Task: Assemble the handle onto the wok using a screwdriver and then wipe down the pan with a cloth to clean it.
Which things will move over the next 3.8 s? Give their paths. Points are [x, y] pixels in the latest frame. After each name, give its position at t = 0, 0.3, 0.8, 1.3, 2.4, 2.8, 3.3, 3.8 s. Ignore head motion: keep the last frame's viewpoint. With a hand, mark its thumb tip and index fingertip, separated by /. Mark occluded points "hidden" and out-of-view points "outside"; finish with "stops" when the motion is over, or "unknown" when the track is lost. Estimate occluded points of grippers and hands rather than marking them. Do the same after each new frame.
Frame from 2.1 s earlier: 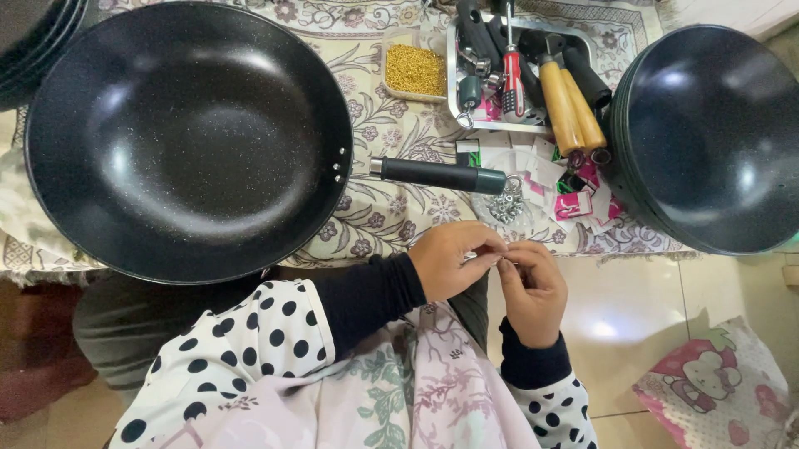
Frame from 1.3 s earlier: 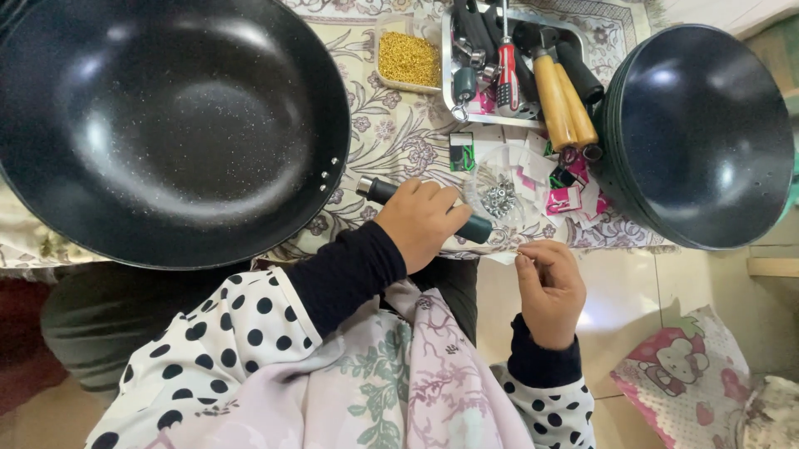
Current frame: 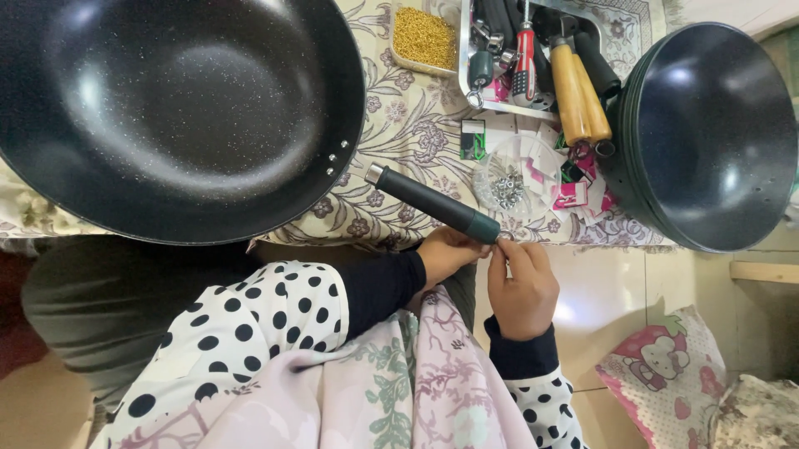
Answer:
right hand: [504, 244]/[501, 239] [504, 245]/[501, 240] [503, 244]/[503, 238] [504, 242]/[503, 234] [504, 242]/[503, 237] [504, 244]/[503, 235] [527, 259]/[512, 243] [528, 263]/[529, 255]

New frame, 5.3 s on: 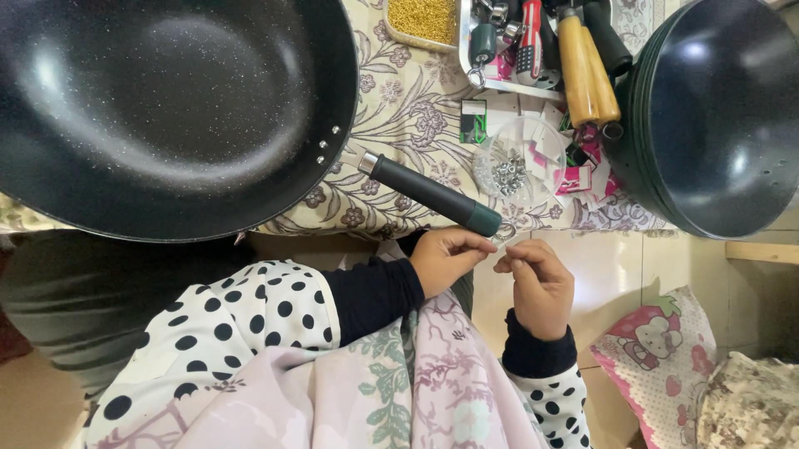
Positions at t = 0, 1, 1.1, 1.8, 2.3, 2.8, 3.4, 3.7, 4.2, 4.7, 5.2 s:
left hand: [485, 253]/[492, 246] [510, 244]/[503, 247] [519, 238]/[511, 241] [520, 227]/[521, 227] [526, 227]/[523, 234] [513, 232]/[523, 226] [512, 229]/[517, 227] [516, 229]/[516, 228] [521, 229]/[519, 227] [517, 232]/[515, 230] [514, 234]/[512, 229]
right hand: [515, 259]/[510, 252] [508, 248]/[515, 245] [514, 245]/[519, 241] [515, 231]/[521, 230] [513, 220]/[514, 229] [521, 231]/[519, 232] [519, 237]/[518, 234] [519, 239]/[521, 236] [520, 237]/[522, 237] [515, 234]/[521, 234] [510, 230]/[521, 234]

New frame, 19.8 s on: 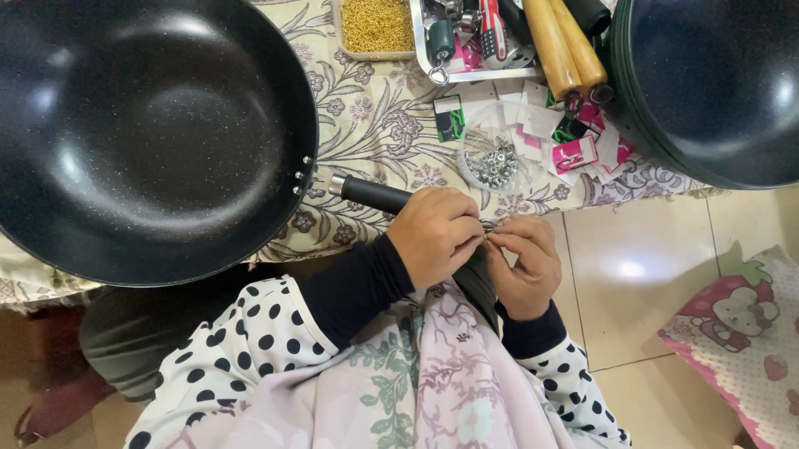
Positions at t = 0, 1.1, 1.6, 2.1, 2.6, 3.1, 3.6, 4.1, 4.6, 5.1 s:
left hand: [482, 231]/[477, 232] [482, 230]/[477, 232] [481, 232]/[476, 233] [484, 233]/[480, 232] [476, 237]/[475, 235] [474, 245]/[472, 241] [477, 246]/[475, 245] stops
right hand: [483, 234]/[492, 236] [486, 237]/[493, 235] [484, 236]/[490, 238] [488, 237]/[489, 240] [485, 238]/[486, 243] [484, 238]/[484, 248] [489, 242]/[488, 252] stops

